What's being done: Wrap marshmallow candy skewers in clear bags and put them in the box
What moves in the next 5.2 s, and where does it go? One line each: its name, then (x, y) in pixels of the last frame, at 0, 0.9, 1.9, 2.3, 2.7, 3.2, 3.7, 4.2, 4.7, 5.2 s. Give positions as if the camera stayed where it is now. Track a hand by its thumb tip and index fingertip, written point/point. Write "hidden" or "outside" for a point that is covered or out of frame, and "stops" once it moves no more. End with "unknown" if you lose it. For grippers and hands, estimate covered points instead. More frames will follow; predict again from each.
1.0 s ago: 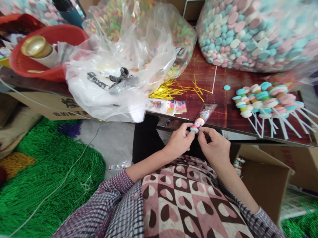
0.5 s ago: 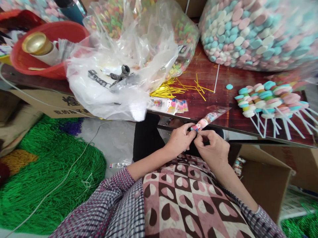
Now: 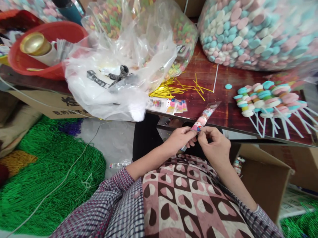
pastel marshmallow skewer: (202, 121) (197, 107) (197, 106) (187, 117) (187, 119) (189, 110) (188, 108) (189, 109) (187, 108) (188, 100)
clear printed candy bag: (204, 117) (198, 105) (197, 105) (186, 116) (187, 118) (189, 108) (188, 107) (188, 108) (187, 108) (188, 100)
left hand: (198, 132)/(197, 136) (193, 119)/(194, 125) (190, 118)/(193, 122) (192, 110)/(194, 111) (193, 112)/(192, 113) (201, 120)/(198, 120) (196, 119)/(193, 128) (200, 122)/(195, 129) (203, 113)/(201, 113) (201, 115)/(198, 128)
right hand: (202, 132)/(199, 131) (185, 131)/(184, 130) (204, 126)/(198, 126) (197, 129)/(195, 127) (193, 130)/(191, 135) (197, 129)/(194, 139) (199, 133)/(192, 135) (199, 132)/(194, 137) (195, 133)/(190, 139) (210, 122)/(203, 123)

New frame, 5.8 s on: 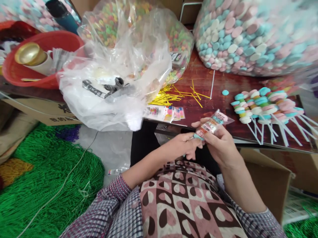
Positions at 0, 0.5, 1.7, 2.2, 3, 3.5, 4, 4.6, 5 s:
pastel marshmallow skewer: (209, 126) (201, 121) (178, 106) (186, 110) (202, 117) (194, 107) (187, 119) (190, 145) (188, 127)
clear printed candy bag: (210, 126) (201, 121) (178, 106) (187, 110) (203, 116) (195, 106) (187, 119) (190, 144) (186, 124)
gold twist tie: hidden hidden (198, 108) (175, 120) (188, 134) (185, 122) (180, 136) (193, 129) hidden
left hand: (205, 140)/(199, 147) (193, 129)/(190, 136) (181, 116)/(181, 124) unknown
right hand: (202, 133)/(200, 124) (196, 123)/(193, 122) (196, 113)/(199, 115) (186, 125)/(184, 126) (190, 132)/(186, 128) (190, 125)/(187, 126) (188, 131)/(188, 136) (195, 132)/(194, 137) (197, 135)/(198, 140)

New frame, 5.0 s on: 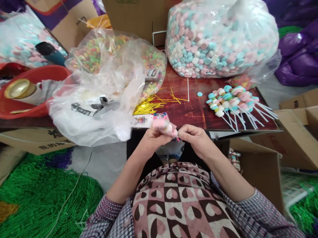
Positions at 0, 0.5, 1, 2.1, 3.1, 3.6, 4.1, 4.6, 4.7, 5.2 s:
pastel marshmallow skewer: (168, 128) (215, 147) hidden hidden hidden hidden hidden hidden hidden hidden
clear printed candy bag: (165, 126) (215, 147) hidden hidden hidden hidden hidden hidden hidden hidden
clear printed candy bag: hidden hidden hidden (150, 120) (176, 122) (179, 139) (183, 134) stops
left hand: (174, 136)/(175, 131) (193, 142)/(196, 130) (184, 134)/(185, 130) (152, 121)/(154, 118) (174, 122)/(174, 115) (181, 132)/(178, 134) (182, 134)/(178, 136) (181, 130)/(178, 137) (182, 129)/(177, 137) (182, 126)/(178, 135)
right hand: (177, 134)/(180, 138) (221, 147)/(218, 153) (250, 155)/(248, 152) (189, 97)/(185, 97) (178, 117)/(177, 119) (192, 127)/(191, 126) (191, 127)/(193, 136) (192, 129)/(193, 135) (195, 127)/(198, 140) (195, 130)/(198, 141)

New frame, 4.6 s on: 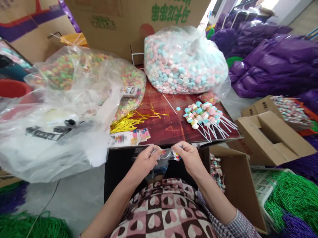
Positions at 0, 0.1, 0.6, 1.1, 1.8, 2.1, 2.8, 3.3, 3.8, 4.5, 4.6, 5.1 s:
clear printed candy bag: (163, 154) (165, 154) (164, 155) (152, 145) (151, 147) (152, 146) (153, 146) (153, 146) (156, 149) stops
pastel marshmallow skewer: hidden hidden hidden (210, 111) (199, 127) (186, 142) (187, 143) (192, 140) (187, 148) (172, 122) (165, 124) (159, 123)
left hand: (161, 149)/(160, 155) (161, 148)/(159, 156) (161, 145)/(160, 153) (149, 141)/(149, 144) (148, 141)/(147, 148) (147, 141)/(149, 146) (146, 141)/(148, 146) (147, 141)/(148, 146) (150, 144)/(151, 148) (152, 144)/(153, 148) (152, 144)/(153, 148) (152, 147)/(155, 149)
right hand: (172, 146)/(174, 152) (174, 144)/(179, 156) (174, 147)/(178, 157) (222, 117)/(221, 117) (220, 140)/(217, 139) (209, 152)/(207, 148) (209, 153)/(209, 149) (213, 153)/(214, 149) (209, 158)/(208, 153) (186, 143)/(183, 142) (181, 143)/(178, 142) (176, 145)/(172, 145)

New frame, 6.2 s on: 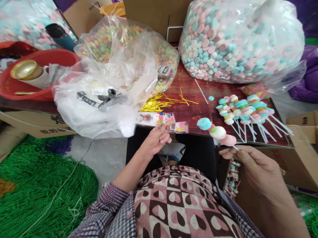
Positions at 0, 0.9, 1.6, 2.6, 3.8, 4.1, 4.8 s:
clear printed candy bag: (172, 128) (177, 132) (180, 134) (177, 134) (165, 117) stops
pastel marshmallow skewer: (217, 132) (201, 138) (194, 138) (188, 138) (171, 125) (170, 121) (169, 122)
left hand: (168, 124)/(166, 129) (173, 125)/(170, 131) (174, 126)/(173, 132) (174, 127)/(172, 131) (183, 121)/(182, 124) (180, 121)/(179, 114) (174, 113)/(178, 114)
right hand: (236, 151)/(229, 151) (228, 152)/(226, 149) (221, 151)/(218, 159) (214, 151)/(213, 161) (187, 142)/(183, 147) (188, 138)/(183, 143) (183, 138)/(181, 148)

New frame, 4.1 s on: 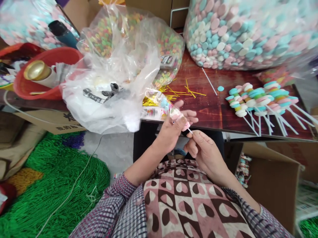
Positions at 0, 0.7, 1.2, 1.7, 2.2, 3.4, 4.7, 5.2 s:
clear printed candy bag: (168, 107) (169, 109) (171, 107) (169, 108) (175, 109) (180, 108) (189, 106) (178, 122)
pastel marshmallow skewer: (174, 114) (174, 115) (175, 112) (174, 115) (176, 111) (180, 108) (189, 106) (178, 122)
left hand: (185, 113)/(184, 106) (179, 105)/(183, 107) (190, 114)/(190, 111) (172, 103)/(177, 102) (186, 113)/(190, 116) (192, 123)/(187, 126) (182, 115)/(183, 118) (169, 95)/(170, 94)
right hand: (194, 131)/(189, 137) (189, 131)/(186, 142) (191, 133)/(186, 137) (190, 136)/(188, 132) (190, 130)/(186, 135) (196, 128)/(193, 128) (193, 130)/(191, 132) (186, 140)/(187, 145)

